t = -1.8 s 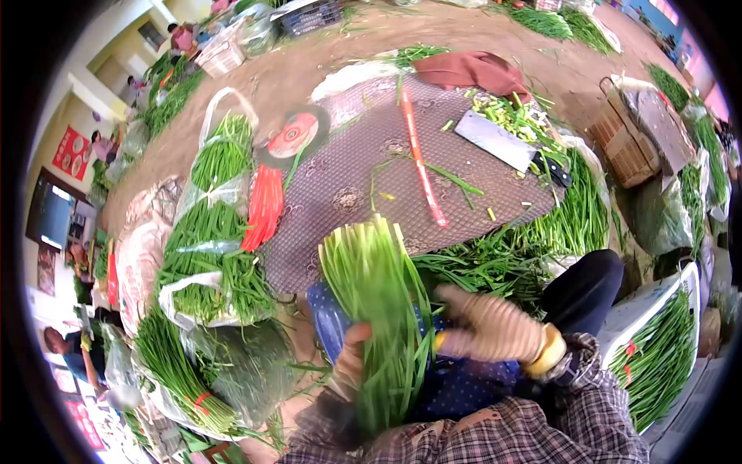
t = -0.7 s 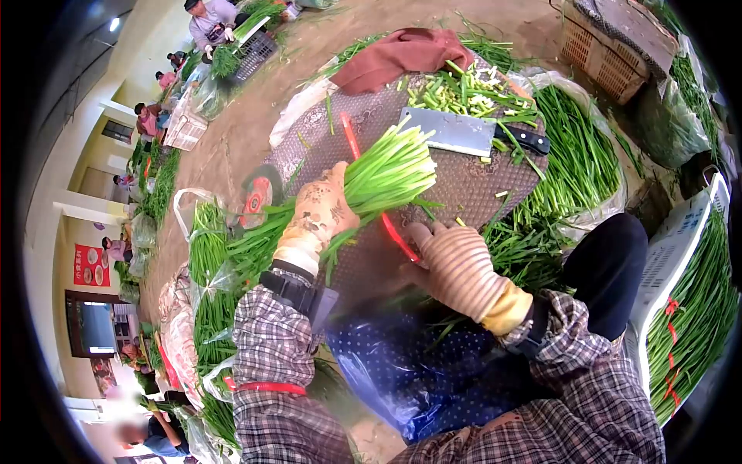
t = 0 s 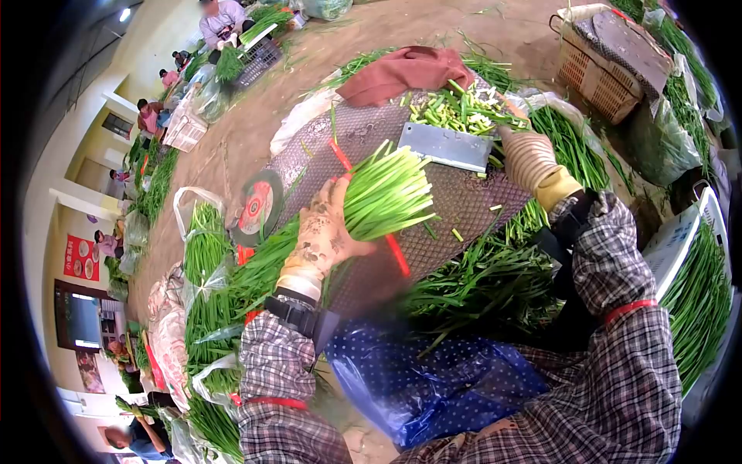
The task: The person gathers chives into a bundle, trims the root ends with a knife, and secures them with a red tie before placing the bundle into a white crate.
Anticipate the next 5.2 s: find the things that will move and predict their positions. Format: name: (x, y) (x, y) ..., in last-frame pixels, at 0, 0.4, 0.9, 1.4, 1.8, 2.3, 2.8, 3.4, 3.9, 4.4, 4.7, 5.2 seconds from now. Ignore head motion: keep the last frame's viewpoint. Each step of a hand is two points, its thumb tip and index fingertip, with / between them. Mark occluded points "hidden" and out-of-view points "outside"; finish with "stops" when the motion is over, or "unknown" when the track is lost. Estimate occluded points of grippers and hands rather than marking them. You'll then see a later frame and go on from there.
thick bunch of chives: (336, 218) (336, 217) (337, 219) (340, 220) (338, 222) (313, 234) (305, 250) (318, 234) (299, 239) (303, 225) (297, 236) (312, 263)
red tie strip: (377, 220) (377, 220) (377, 220) (377, 220) (377, 220) (377, 220) (377, 220) (374, 239) (358, 208) (365, 187) (379, 193) (393, 240)
black-handled cleaver: (466, 151) (470, 159) (445, 186) (438, 172) (451, 150) stops
left hand: (366, 242)/(341, 172) (369, 236)/(340, 167) (371, 232)/(343, 170) (368, 236)/(341, 172) (367, 240)/(343, 173) (371, 242)/(336, 178) (388, 248)/(337, 179) (372, 239)/(341, 174) (374, 235)/(347, 177) (373, 211)/(340, 167) (376, 218)/(347, 189) (396, 231)/(362, 189)
right hand: (507, 143)/(508, 117) (503, 195)/(500, 177) (456, 219)/(455, 199) (467, 203)/(462, 175) (417, 241)/(421, 232) (396, 204)/(393, 212) (503, 227)/(499, 236) (390, 269)/(384, 259) (348, 197)/(355, 191) (330, 155)/(337, 156) (331, 167)/(340, 164) (360, 191)/(364, 184)

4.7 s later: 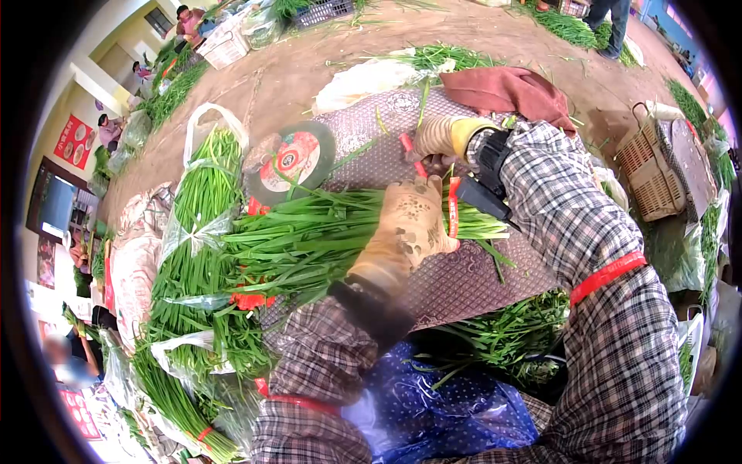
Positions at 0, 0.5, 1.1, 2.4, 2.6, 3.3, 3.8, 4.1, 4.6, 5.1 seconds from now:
thick bunch of chives: (359, 226) (370, 257) (357, 244) (413, 186) (384, 192) (390, 191) (405, 211) (386, 224) stops
red tie strip: (452, 206) (470, 272) (447, 264) (447, 198) (426, 199) (441, 203) (483, 263) stops
left hand: (451, 238)/(429, 191) (477, 265)/(466, 208) (467, 266)/(473, 217) (480, 228)/(481, 181) (463, 220)/(449, 168) (475, 233)/(450, 161) (484, 276)/(489, 194) (598, 320)/(607, 290) (607, 283)/(599, 276) (607, 257)/(582, 264)
right hand: (409, 154)/(417, 155) (486, 218)/(488, 210) (529, 233)/(535, 202) (651, 241)/(647, 234) (614, 275)/(621, 269) (585, 297)/(597, 287) (594, 290)/(595, 289) (608, 274)/(603, 280) (598, 280)/(592, 280) (598, 285)/(594, 281)

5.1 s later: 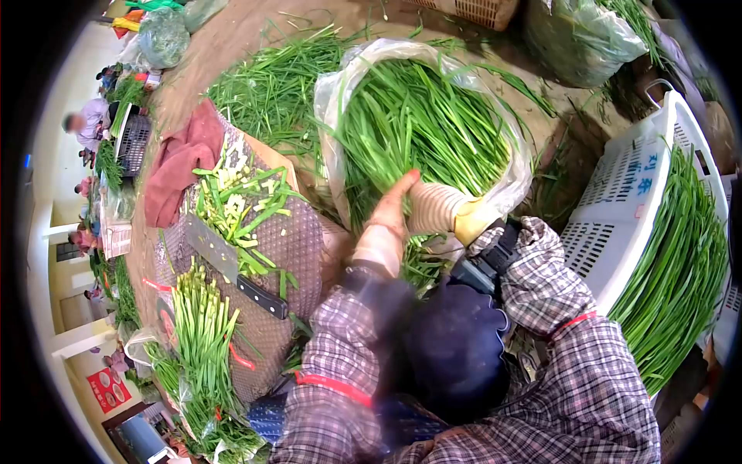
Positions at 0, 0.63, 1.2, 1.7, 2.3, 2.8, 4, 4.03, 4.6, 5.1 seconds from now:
black-handled cleaver: (230, 264) (230, 264) (230, 264) (230, 264) (230, 264) (230, 264) (230, 264) (230, 264) (238, 262) (225, 307)
handful of long chives: (383, 151) (372, 197) (256, 360) (288, 395) (126, 376) (166, 414) (277, 430) (277, 426) (240, 371) (248, 342)
left hand: (414, 169)/(413, 184) (388, 252)/(403, 243) (346, 441)/(346, 413) outside/(364, 441) (201, 402)/(172, 368) (199, 408)/(182, 382) (290, 421)/(262, 382) (287, 414)/(262, 376) (250, 355)/(230, 338) (259, 340)/(231, 298)
right hand: (418, 222)/(424, 209) (411, 218)/(409, 243) (272, 414)/(271, 368) (286, 396)/(282, 379) (147, 409)/(115, 372) (184, 430)/(139, 403) (255, 399)/(247, 395) (248, 389)/(237, 388) (270, 311)/(262, 275) (290, 374)/(271, 336)

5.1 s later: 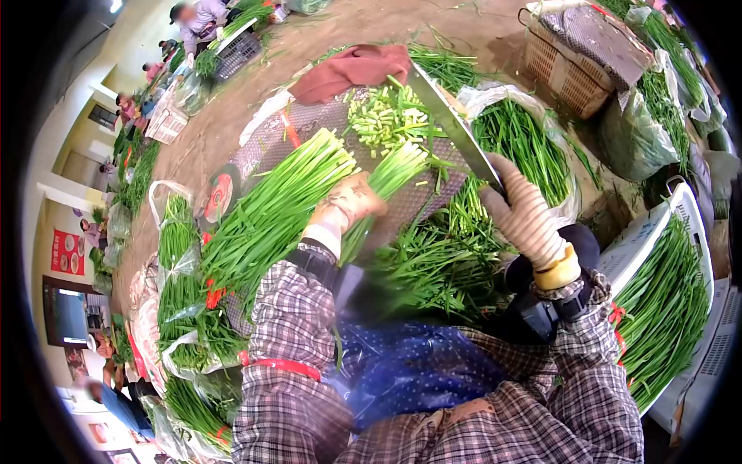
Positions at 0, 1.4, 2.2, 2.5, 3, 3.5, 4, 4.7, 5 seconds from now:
black-handled cleaver: (458, 130) (405, 144) (413, 165) stops
handful of long chives: (354, 215) (362, 215) (247, 239) (401, 192) (409, 233) (322, 234) (261, 236) (189, 331) (218, 277)
left hand: (381, 209)/(361, 173) (381, 206)/(372, 186) (341, 264)/(358, 243) (393, 265)/(418, 245) (401, 230)/(444, 215) (238, 186)/(282, 129) (160, 145)/(185, 131) (52, 245)/(53, 258) (74, 204)/(83, 202)
right hand: (482, 189)/(483, 160) (435, 178)/(437, 174) (377, 305)/(354, 253) (411, 303)/(406, 290) (442, 353)/(434, 331) (451, 340)/(417, 323) (379, 299)/(362, 233) (359, 285)/(351, 224) (377, 261)/(373, 249)

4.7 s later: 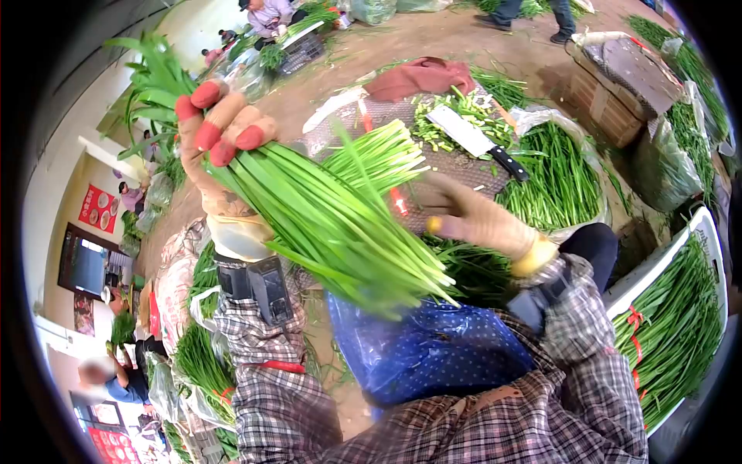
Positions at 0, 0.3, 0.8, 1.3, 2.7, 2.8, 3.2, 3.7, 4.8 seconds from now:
handful of long chives: (296, 203) (314, 190) (349, 175) (331, 164) (331, 159) (330, 156) (322, 156) (343, 118) (332, 126)
left hand: (183, 98)/(198, 95) (199, 94)/(216, 91) (261, 109)/(274, 109) (233, 105)/(247, 101) (240, 97)/(251, 104) (241, 98)/(250, 106) (227, 100)/(237, 109) (224, 88)/(237, 93) (230, 94)/(242, 102)
right hand: (430, 217)/(424, 181) (435, 225)/(431, 217) (484, 201)/(430, 212) (483, 272)/(483, 256) (484, 263)/(486, 260) (485, 269)/(491, 255) (475, 239)/(476, 237) (368, 224)/(374, 183) (433, 174)/(427, 165)

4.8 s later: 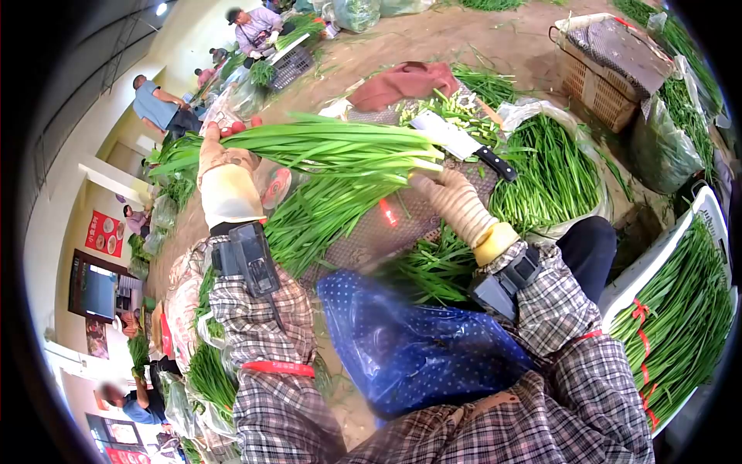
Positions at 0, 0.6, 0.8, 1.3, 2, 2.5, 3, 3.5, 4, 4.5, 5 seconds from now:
handful of long chives: (313, 145) (302, 174) (300, 175) (295, 205) (288, 202) (288, 204) (291, 216) (298, 211) (353, 255) (300, 223) (314, 210)
left hand: (212, 124)/(224, 131) (208, 152)/(221, 160) (208, 153)/(224, 159) (200, 158)/(215, 160) (177, 156)/(191, 160) (171, 158)/(188, 158) (174, 170)/(186, 174) (156, 231)/(181, 220) (260, 281)/(273, 281) (195, 250)/(200, 248) (369, 193)/(337, 151)
right hand: (413, 183)/(407, 175) (428, 195)/(430, 167) (403, 189)/(399, 175) (464, 291)/(466, 283) (393, 251)/(403, 231) (395, 227)/(397, 216) (420, 246)/(419, 238) (398, 219)/(357, 221) (439, 171)/(427, 161) (362, 181)/(364, 156) (373, 148)/(366, 148)

